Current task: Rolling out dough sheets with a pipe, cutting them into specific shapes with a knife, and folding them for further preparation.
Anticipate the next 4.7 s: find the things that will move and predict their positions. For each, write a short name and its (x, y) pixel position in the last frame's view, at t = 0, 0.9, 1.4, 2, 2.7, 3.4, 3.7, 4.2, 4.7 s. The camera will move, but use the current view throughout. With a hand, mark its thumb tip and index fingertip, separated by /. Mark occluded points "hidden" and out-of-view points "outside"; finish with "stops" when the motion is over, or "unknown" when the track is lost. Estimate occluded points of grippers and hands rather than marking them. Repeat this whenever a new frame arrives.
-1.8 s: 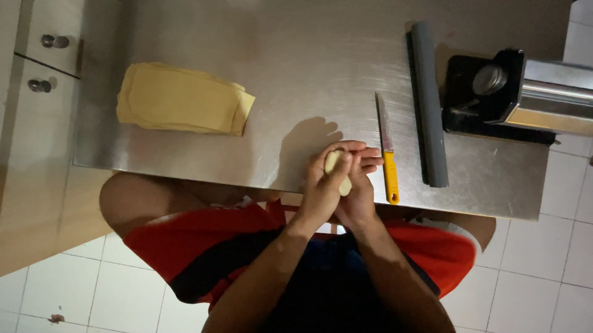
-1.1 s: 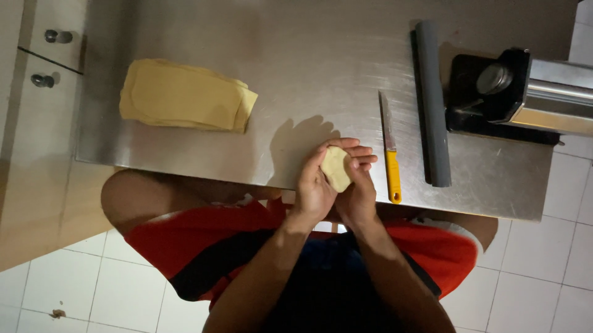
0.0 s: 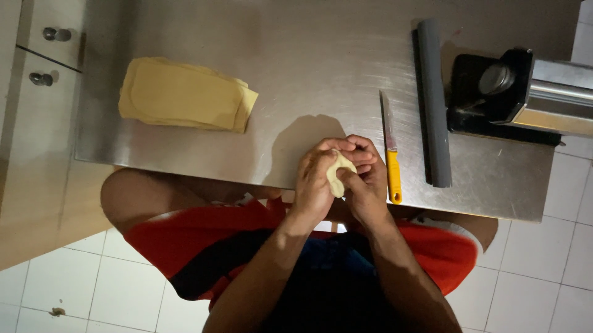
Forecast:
small piece of dough: (339, 172) (339, 172) (339, 175) (338, 172) (335, 172) (306, 164) (334, 137) (357, 144) (358, 133)
left hand: (342, 151)/(360, 142) (342, 159)/(356, 141) (342, 165)/(356, 143) (332, 147)/(349, 140) (316, 141)/(360, 159) (281, 124)/(296, 152) (340, 146)/(328, 114) (365, 143)/(356, 122) (360, 112)/(360, 109)
right hand: (339, 168)/(349, 140) (336, 166)/(343, 142) (338, 168)/(347, 146) (338, 166)/(344, 140) (345, 156)/(338, 142) (380, 170)/(393, 155) (409, 159)/(418, 152) (364, 149)/(350, 146) (346, 151)/(353, 131)

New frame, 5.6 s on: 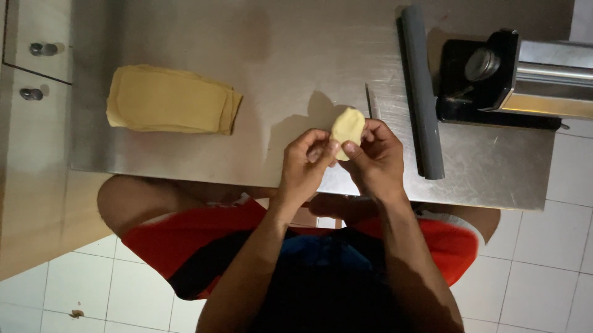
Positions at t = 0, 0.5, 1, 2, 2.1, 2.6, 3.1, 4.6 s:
small piece of dough: (347, 133) (342, 142) (324, 119) (327, 121) (326, 119) (322, 121) (320, 124) (340, 137)
yellow-handled knife: (372, 113) (372, 113) (379, 137) (365, 50) (360, 8) outside stops
gray plastic pipe: (423, 93) (423, 93) (423, 93) (423, 93) (423, 93) (423, 93) (423, 93) (394, 108)
left hand: (339, 143)/(336, 139) (334, 146)/(329, 148) (349, 137)/(337, 96) (347, 152)/(330, 112) (344, 151)/(331, 113) (337, 149)/(327, 112) (324, 146)/(304, 111) (335, 141)/(339, 113)
right hand: (344, 138)/(351, 125) (346, 132)/(342, 126) (371, 162)/(388, 144) (378, 68)/(375, 55) (372, 38)/(366, 16) outside (414, 138)/(422, 124) (397, 180)/(408, 150)

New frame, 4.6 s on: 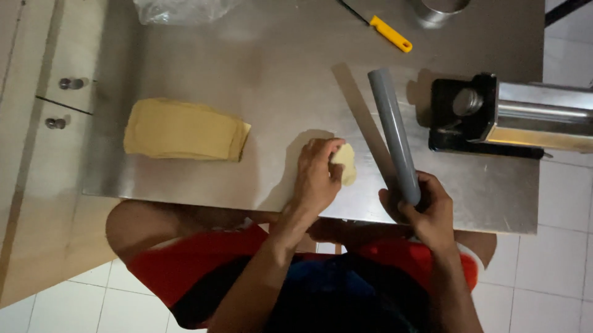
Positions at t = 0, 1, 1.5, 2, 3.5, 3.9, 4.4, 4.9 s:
gray plastic pipe: (395, 139) (348, 175) (349, 160) (344, 158) (354, 158) (353, 155) (351, 145) (355, 151)
left hand: (340, 168)/(344, 143) (298, 155)/(304, 149) (295, 148)/(295, 116) (294, 157)/(300, 140) (328, 183)/(313, 160) (333, 169)/(328, 127) (321, 161)/(323, 131) (319, 173)/(322, 143)
right hand: (399, 204)/(408, 176) (381, 203)/(372, 176) (378, 195)/(376, 161) (378, 192)/(377, 157) (379, 185)/(383, 168) (367, 192)/(367, 154) (363, 191)/(364, 153) (360, 194)/(363, 157)

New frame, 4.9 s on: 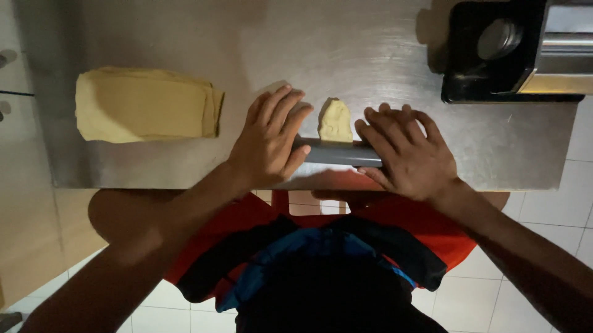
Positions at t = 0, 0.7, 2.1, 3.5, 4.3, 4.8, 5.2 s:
gray plastic pipe: (339, 154) (338, 159) (345, 167) (351, 127) (345, 149) (347, 125) (340, 157)
left hand: (308, 148)/(309, 110) (321, 171)/(311, 126) (318, 177)/(310, 134) (325, 104)/(299, 45) (318, 146)/(303, 102) (302, 93)/(287, 54) (312, 154)/(303, 122)
right hand: (358, 168)/(361, 123) (355, 174)/(357, 127) (356, 174)/(358, 138) (389, 100)/(396, 75) (387, 142)/(379, 112) (385, 90)/(393, 54) (375, 157)/(372, 127)

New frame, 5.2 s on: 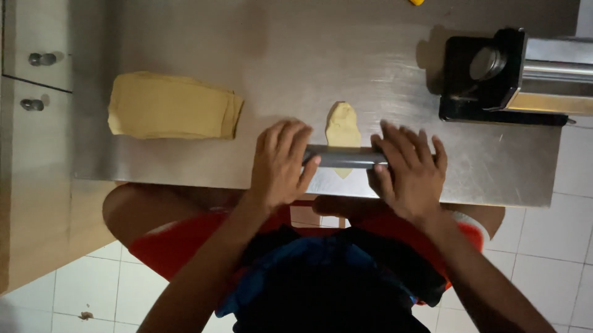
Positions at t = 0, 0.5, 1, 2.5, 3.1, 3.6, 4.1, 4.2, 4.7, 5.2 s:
small piece of dough: (343, 138) (343, 138) (353, 154) (292, 176) (317, 167) (301, 165) (325, 152) (343, 146) (336, 156) (329, 166)
gray plastic pipe: (345, 159) (392, 77) (394, 76) (402, 89) stops
left hand: (318, 158)/(312, 128) (337, 122)/(315, 85) (355, 154)/(362, 142) (278, 136)/(289, 147) (321, 144)/(325, 134) (279, 135)/(302, 155) (316, 152)/(322, 129) (303, 157)/(309, 128) (314, 152)/(319, 136) (323, 139)/(333, 123)
right hand: (376, 163)/(373, 136) (402, 134)/(417, 117) (404, 119)/(423, 99) (290, 210)/(301, 175) (318, 149)/(328, 140) (304, 173)/(300, 153) (320, 152)/(320, 136) (334, 141)/(342, 137) (376, 131)/(353, 171) (319, 179)/(313, 142)

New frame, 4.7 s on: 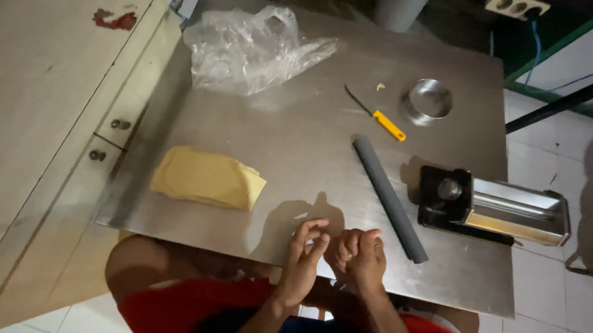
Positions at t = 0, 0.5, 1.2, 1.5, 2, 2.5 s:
small piece of dough: (344, 240) (337, 247) (338, 257) (346, 256) (331, 257) (341, 249)
left hand: (326, 234)/(328, 222) (337, 225)/(342, 214) (315, 207)/(330, 224) (341, 213)/(346, 226) (308, 203)/(318, 218) (332, 221)/(335, 210)
right hand: (376, 226)/(354, 256) (328, 257)/(326, 226) (348, 255)/(342, 248) (331, 264)/(325, 265) (328, 261)/(323, 261) (331, 250)/(326, 240)

